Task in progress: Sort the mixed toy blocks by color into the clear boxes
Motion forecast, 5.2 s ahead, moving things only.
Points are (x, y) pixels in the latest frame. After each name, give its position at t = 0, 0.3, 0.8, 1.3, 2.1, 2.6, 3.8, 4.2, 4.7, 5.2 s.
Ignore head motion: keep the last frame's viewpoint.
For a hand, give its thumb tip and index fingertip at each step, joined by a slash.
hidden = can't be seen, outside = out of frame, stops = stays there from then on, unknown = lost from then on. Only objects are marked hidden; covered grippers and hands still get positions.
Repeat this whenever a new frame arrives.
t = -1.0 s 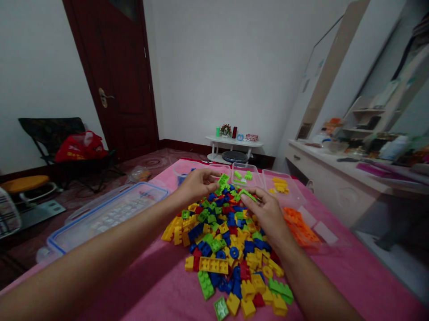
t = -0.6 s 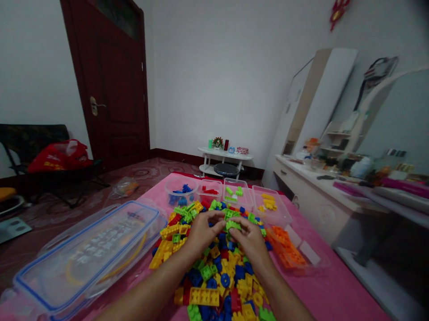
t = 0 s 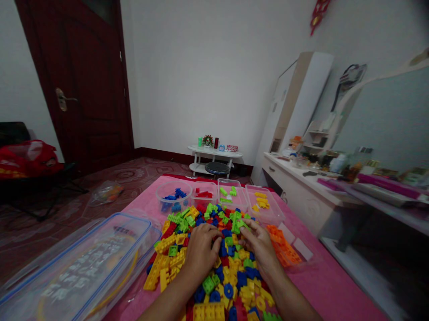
long green block: (240, 225) (240, 224) (237, 226) (238, 200) (217, 194) (218, 198) hidden hidden hidden hidden
thin yellow block: hidden hidden hidden hidden hidden hidden hidden hidden (223, 206) (237, 202)
left hand: (219, 239)/(225, 239) (218, 236)/(222, 240) (217, 236)/(219, 244) (216, 236)/(218, 243) (216, 236)/(218, 243) (217, 232)/(221, 243) (203, 220)/(207, 219) (212, 221)/(216, 221) (223, 211)/(223, 211) (227, 210)/(227, 208)
right hand: (239, 226)/(240, 222) (241, 226)/(241, 221) (238, 227)/(238, 223) (237, 202)/(237, 200) (215, 194)/(211, 191) (198, 219)/(195, 213) (206, 288)/(200, 264) (223, 210)/(219, 212) (228, 215)/(225, 206) (241, 206)/(237, 199)

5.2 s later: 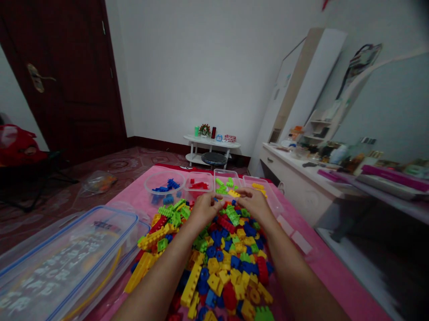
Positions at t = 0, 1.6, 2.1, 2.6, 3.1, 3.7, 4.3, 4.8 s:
thin yellow block: (234, 193) (253, 199) hidden hidden hidden hidden hidden hidden
small green block: hidden (226, 208) (223, 212) (222, 198) (231, 182) hidden hidden hidden
left hand: (224, 202)/(223, 200) (217, 216)/(225, 212) (220, 216)/(221, 211) (218, 211)/(224, 195) (211, 210)/(212, 211) (205, 209)/(208, 205) (225, 230)/(221, 223) (200, 213)/(206, 209)
right hand: (238, 198)/(235, 190) (231, 212)/(229, 212) (237, 209)/(237, 210) (225, 204)/(226, 204) (231, 180)/(232, 180) (211, 206)/(210, 202) (231, 217)/(228, 210) (232, 228)/(227, 213)

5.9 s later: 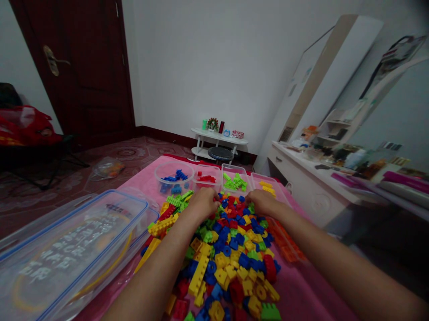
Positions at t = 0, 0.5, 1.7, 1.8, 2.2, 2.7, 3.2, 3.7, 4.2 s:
left hand: (219, 204)/(219, 202) (208, 210)/(217, 205) (226, 216)/(231, 216) (225, 216)/(231, 217) (232, 201)/(234, 195) unknown
right hand: (256, 206)/(247, 204) (258, 197)/(253, 197) (239, 206)/(236, 200) (239, 206)/(235, 200) (241, 200)/(241, 192) (242, 194)/(240, 190) (241, 198)/(236, 195) outside/(140, 303) (200, 251)/(197, 246)

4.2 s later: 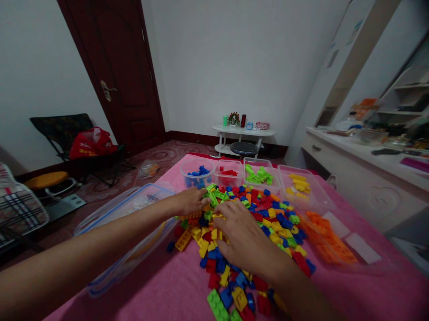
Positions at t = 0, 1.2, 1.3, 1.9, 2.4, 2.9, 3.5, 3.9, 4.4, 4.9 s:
long yellow block: hidden hidden hidden (251, 205) (254, 187) (252, 186) (290, 181) hidden hidden hidden
left hand: (211, 199)/(208, 195) (208, 231)/(209, 223) (216, 214)/(219, 203) (232, 207)/(229, 204) (262, 196)/(255, 196) (263, 195)/(259, 190) (243, 190)/(239, 186) (238, 198)/(232, 196) (238, 215)/(240, 207) (237, 217)/(242, 212)
right hand: (220, 237)/(218, 233) (247, 245)/(240, 233) (251, 234)/(244, 228) (257, 201)/(255, 194) (255, 192)/(262, 187) (258, 185)/(260, 184) (286, 172)/(289, 169) (269, 213)/(264, 205) (270, 226)/(259, 214) (271, 220)/(264, 210)

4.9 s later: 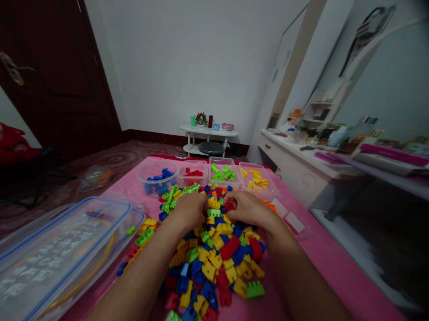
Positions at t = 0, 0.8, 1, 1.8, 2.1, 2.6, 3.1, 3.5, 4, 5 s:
small red block: (230, 205) (258, 189) (251, 191) hidden hidden hidden hidden hidden hidden hidden
thin yellow block: hidden hidden hidden hidden hidden (219, 188) (272, 213) hidden hidden hidden
small yellow block: hidden hidden hidden hidden hidden hidden hidden hidden (229, 208) (229, 190)
left hand: (201, 217)/(205, 211) (200, 208)/(204, 202) (201, 210)/(204, 203) (192, 191)/(196, 191) (197, 195)/(201, 195) (205, 198)/(210, 195) (220, 208)/(222, 211) (212, 209)/(214, 204) (224, 239)/(227, 223) (223, 192)/(221, 190)
right hand: (231, 214)/(225, 205) (255, 194)/(252, 190) (247, 198)/(243, 193) unknown

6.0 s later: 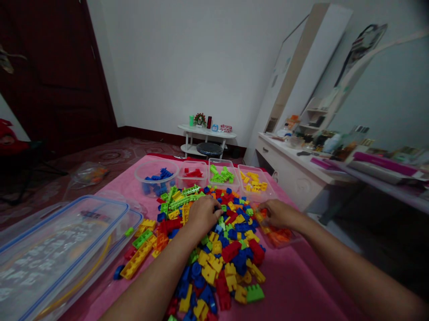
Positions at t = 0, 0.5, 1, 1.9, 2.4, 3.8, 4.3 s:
thin yellow block: (263, 213) (257, 197) (254, 174) hidden hidden hidden hidden
chunky red block: hidden hidden hidden hidden hidden (208, 200) (199, 178)
left hand: (221, 211)/(220, 210) (221, 211)/(220, 210) (221, 212)/(220, 210) (217, 209)/(218, 209) (206, 180)/(206, 183) (211, 181)/(221, 192) (203, 170)/(203, 168)
right hand: (266, 221)/(259, 213) (258, 201)/(256, 195) (254, 176)/(254, 172) (229, 197)/(224, 189) (226, 202)/(219, 198) (214, 198)/(212, 180) (236, 180)/(235, 173)

